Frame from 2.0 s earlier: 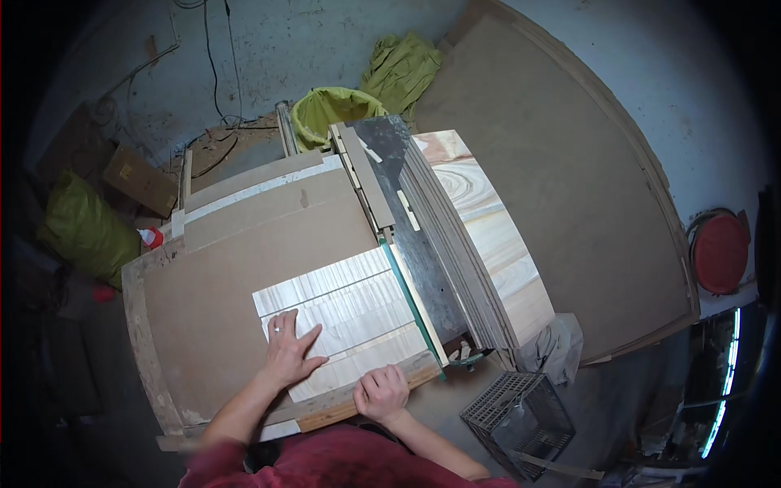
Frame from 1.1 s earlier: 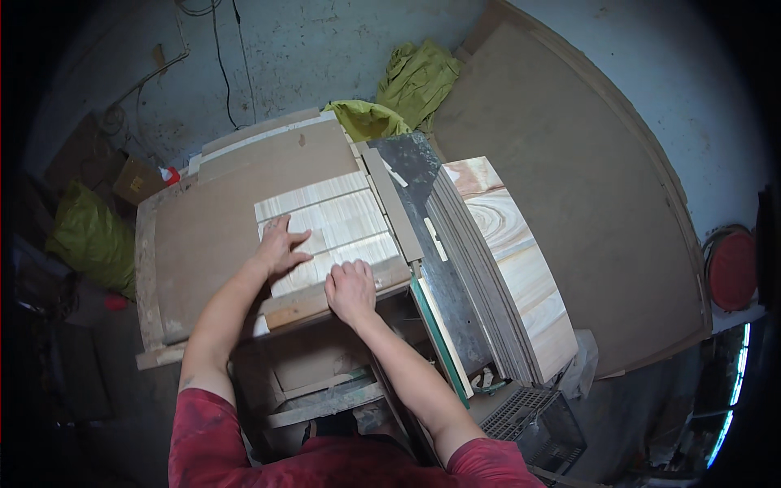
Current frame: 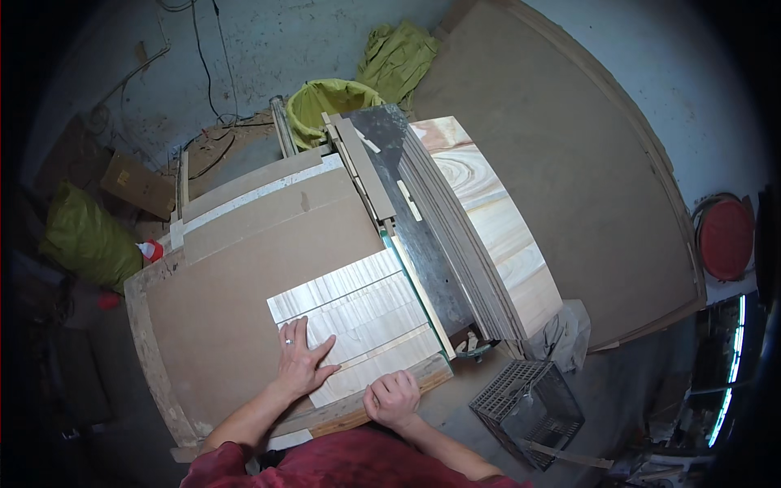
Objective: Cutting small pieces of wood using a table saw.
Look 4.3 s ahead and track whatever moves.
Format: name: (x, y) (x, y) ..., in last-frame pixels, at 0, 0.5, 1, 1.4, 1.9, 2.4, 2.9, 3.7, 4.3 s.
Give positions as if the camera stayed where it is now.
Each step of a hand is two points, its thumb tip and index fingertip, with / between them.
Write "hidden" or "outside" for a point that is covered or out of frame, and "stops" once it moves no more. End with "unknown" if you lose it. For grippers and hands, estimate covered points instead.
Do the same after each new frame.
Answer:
sliding saw table: (269, 290) (265, 235) (233, 180) (246, 217) (283, 281) (336, 172) (261, 169) (286, 286) (269, 211)
pale wood block: (332, 284) (318, 224) (282, 156) (301, 194) (347, 273) (351, 204) (295, 158) (346, 278) (318, 200)
pale wood block: (343, 310) (328, 248) (290, 174) (311, 217) (356, 300) (362, 229) (304, 177) (357, 305) (328, 222)
pale wood block: (356, 337) (339, 273) (297, 193) (320, 240) (367, 327) (368, 252) (314, 197) (370, 331) (339, 247)
pale wood block: (371, 365) (352, 301) (306, 214) (329, 265) (379, 355) (375, 273) (324, 213) (386, 360) (350, 273)
left hand: (336, 370)/(333, 340) (319, 303)/(316, 276) unknown
right hand: (370, 388)/(377, 391) (344, 323)/(350, 326) (293, 228)/(301, 228) (320, 282)/(327, 284) (369, 377)/(376, 383) (339, 306)/(349, 300) (299, 234)/(304, 235) (374, 385)/(381, 390) (330, 294)/(337, 299)

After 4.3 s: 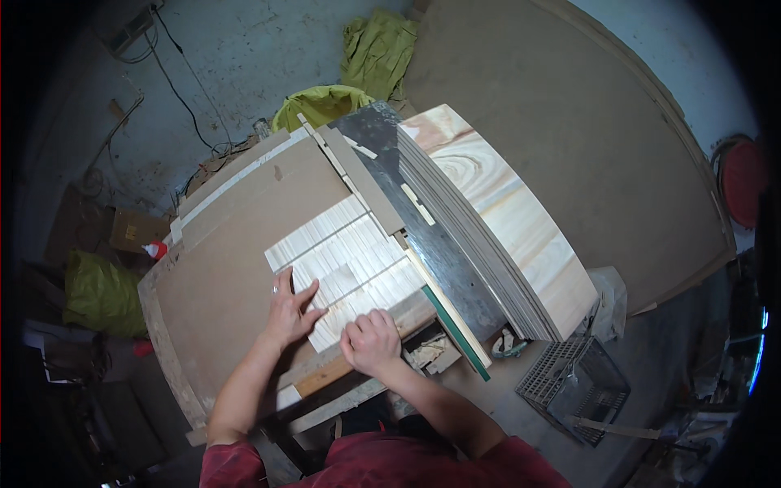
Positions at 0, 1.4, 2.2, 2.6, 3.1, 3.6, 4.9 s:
sliding saw table: (266, 256) (283, 333) (223, 232) (233, 245) (279, 333) (275, 303) (274, 326)
pale wood block: (315, 232) (361, 308) (276, 188) (289, 199) (354, 305) (343, 271) (348, 293)
pale wood block: (331, 254) (379, 332) (290, 205) (303, 218) (371, 329) (360, 296) (367, 316)
pale wood block: (348, 277) (397, 357) (302, 225) (317, 239) (390, 354) (379, 321) (386, 342)
pale wood block: (365, 303) (416, 383) (317, 247) (332, 262) (408, 380) (397, 348) (403, 368)
left hand: (323, 314)/(316, 284) (374, 395)/(366, 367) (286, 257)/(281, 230) (300, 272)/(294, 244) (364, 390)/(355, 360) (353, 357)/(346, 328) (359, 375)/(345, 341)
right hand: (347, 331)/(354, 335) (403, 415)/(409, 417) (296, 270)/(305, 271) (314, 287)/(322, 286) (397, 407)/(405, 411) (376, 380)/(383, 383) (387, 398)/(394, 400)

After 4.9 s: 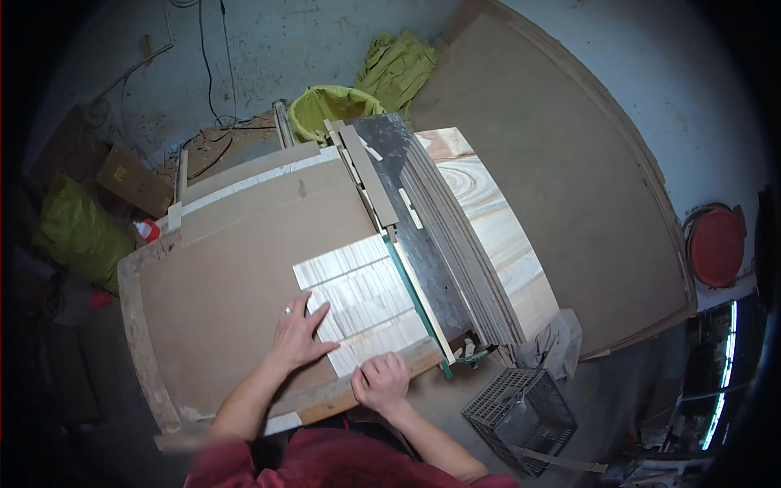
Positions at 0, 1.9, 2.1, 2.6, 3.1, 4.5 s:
sliding saw table: (262, 278) (261, 283) (273, 286) (260, 239) (235, 186) (252, 225)
pale wood block: (340, 261) (346, 265) (365, 275) (317, 210) (303, 153) (330, 199)
pale wood block: (353, 287) (357, 292) (376, 302) (329, 232) (311, 171) (340, 221)
pale wood block: (366, 315) (370, 318) (389, 329) (342, 256) (320, 190) (352, 244)
pale wood block: (378, 343) (384, 346) (402, 358) (357, 280) (329, 211) (363, 271)
left hand: (333, 345)/(326, 308) (341, 349)/(336, 313) (358, 361)/(358, 330) (315, 289)/(312, 259) (296, 217)/(298, 192) (326, 274)/(326, 246)
right hand: (359, 369)/(366, 372) (361, 371)/(368, 375) (374, 386)/(381, 391) (325, 310)/(332, 313) (296, 231)/(303, 231) (327, 299)/(334, 302)

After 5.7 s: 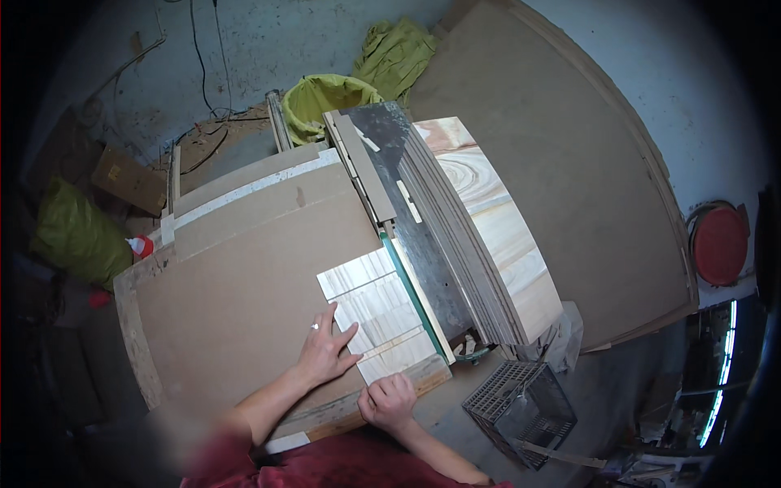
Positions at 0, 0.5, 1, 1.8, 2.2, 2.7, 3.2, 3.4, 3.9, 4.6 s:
sliding saw table: (260, 289) (262, 247) (232, 177) (261, 282) (261, 268) (238, 194) (243, 214) (253, 250) (262, 314) (258, 333)
pale wood block: (355, 272) (344, 222) (310, 138) (357, 264) (362, 246) (320, 155) (328, 175) (343, 218) (367, 278) (343, 366)
pale wood block: (367, 300) (356, 247) (318, 157) (370, 290) (374, 271) (329, 174) (339, 195) (356, 242) (377, 309) (355, 395)
pale wood block: (382, 328) (369, 273) (327, 177) (383, 317) (386, 299) (339, 197) (350, 220) (368, 268) (395, 341) (395, 341)
pale wood block: (397, 356) (383, 301) (334, 198) (397, 346) (400, 328) (347, 221) (359, 245) (380, 297) (409, 368) (415, 384)
left hand: (357, 358)/(356, 327) (344, 302)/(345, 272) (306, 203)/(308, 176) (362, 346)/(358, 312) (365, 326)/(363, 295) (320, 222)/(321, 194) (331, 245)/(330, 215) (349, 295)/(347, 263) (357, 300)/(339, 279) (329, 390)/(313, 366)
right hand: (366, 390)/(375, 393) (341, 336)/(349, 340) (294, 221)/(302, 223) (362, 382)/(369, 385) (355, 367)/(364, 371) (304, 248)/(311, 252) (315, 275)/(323, 275) (338, 334)/(347, 335) (371, 407)/(381, 410) (389, 417)/(396, 418)

